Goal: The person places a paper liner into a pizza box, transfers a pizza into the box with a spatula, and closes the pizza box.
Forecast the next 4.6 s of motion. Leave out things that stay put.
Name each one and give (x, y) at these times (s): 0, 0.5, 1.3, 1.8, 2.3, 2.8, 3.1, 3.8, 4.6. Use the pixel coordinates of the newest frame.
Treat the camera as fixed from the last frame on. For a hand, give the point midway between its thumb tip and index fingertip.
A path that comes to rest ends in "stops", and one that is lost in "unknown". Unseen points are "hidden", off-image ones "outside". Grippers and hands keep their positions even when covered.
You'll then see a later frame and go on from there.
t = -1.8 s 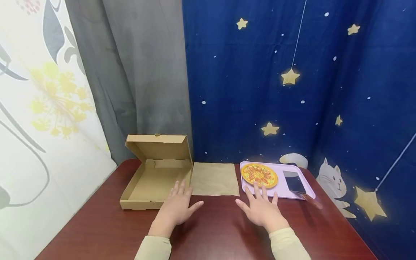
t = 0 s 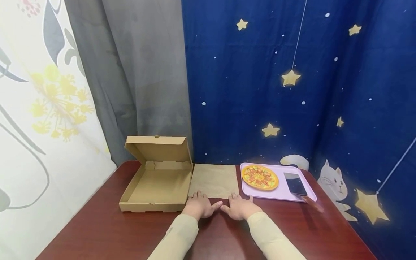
brown paper liner: (214, 181) (214, 183) (216, 188) (217, 191) stops
left hand: (208, 200) (210, 207) (212, 214) (214, 219) (214, 223) (206, 220) (204, 220) (210, 209) (206, 212)
right hand: (222, 203) (222, 207) (225, 215) (228, 221) stops

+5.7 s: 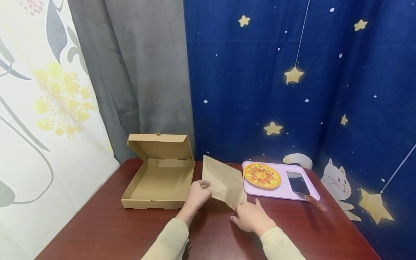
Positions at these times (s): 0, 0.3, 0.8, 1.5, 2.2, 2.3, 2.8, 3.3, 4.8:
brown paper liner: (224, 183) (223, 186) (217, 186) (204, 181) (186, 188) (184, 187) (178, 184) (170, 180) (165, 183)
left hand: (205, 190) (205, 185) (200, 184) (194, 177) (163, 183) (160, 183) (152, 182) (143, 181) (136, 177)
right hand: (232, 219) (232, 220) (231, 208) (224, 196) (224, 200) (223, 201) (219, 207) (222, 209) (225, 210)

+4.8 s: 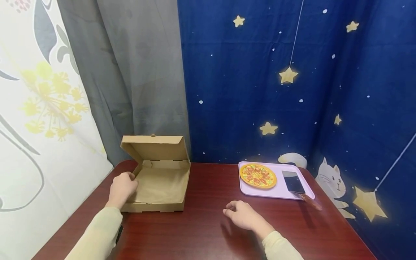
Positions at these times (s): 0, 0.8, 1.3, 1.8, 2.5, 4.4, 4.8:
left hand: (130, 179) (144, 178) (139, 187) (129, 192) (131, 192) (134, 204) (136, 204)
right hand: (222, 211) (225, 209) (236, 206) (258, 200) (301, 194) (307, 200) (304, 198)

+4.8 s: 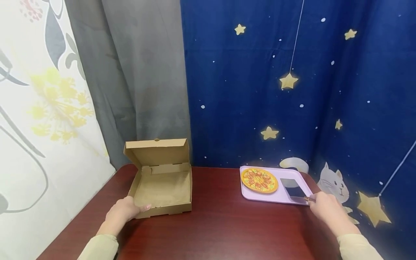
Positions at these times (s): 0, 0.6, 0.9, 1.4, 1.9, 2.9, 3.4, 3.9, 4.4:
metal spatula with wooden handle: (298, 193) (293, 199) (289, 202) (280, 206) (277, 207) (275, 206) (274, 206) (273, 204) (272, 202)
right hand: (306, 202) (307, 208) (304, 213) (294, 215) (289, 216) (284, 222) (283, 221) (282, 220) (280, 218)

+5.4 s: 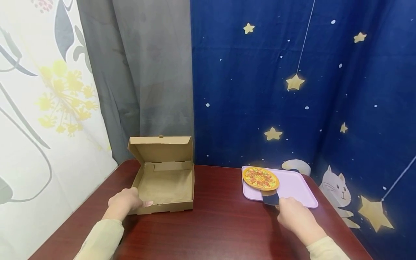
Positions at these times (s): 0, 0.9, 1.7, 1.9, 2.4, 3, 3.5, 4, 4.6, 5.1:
metal spatula with wooden handle: (272, 199) (267, 197) (265, 196) (265, 195) (265, 194) (263, 193) (263, 193) (267, 192) stops
right hand: (279, 215) (272, 211) (270, 209) (269, 208) (268, 205) (266, 203) (262, 200) (267, 198) stops

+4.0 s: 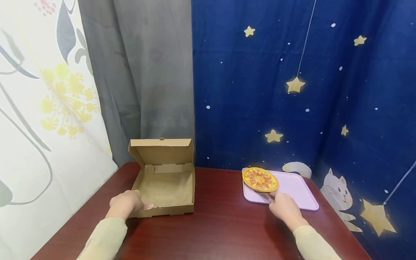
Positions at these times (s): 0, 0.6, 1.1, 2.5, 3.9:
metal spatula with wooden handle: (268, 194) (270, 193) (269, 193) (266, 187) (255, 191)
small round pizza: (261, 180) (260, 179) (260, 179) (255, 172) (243, 176)

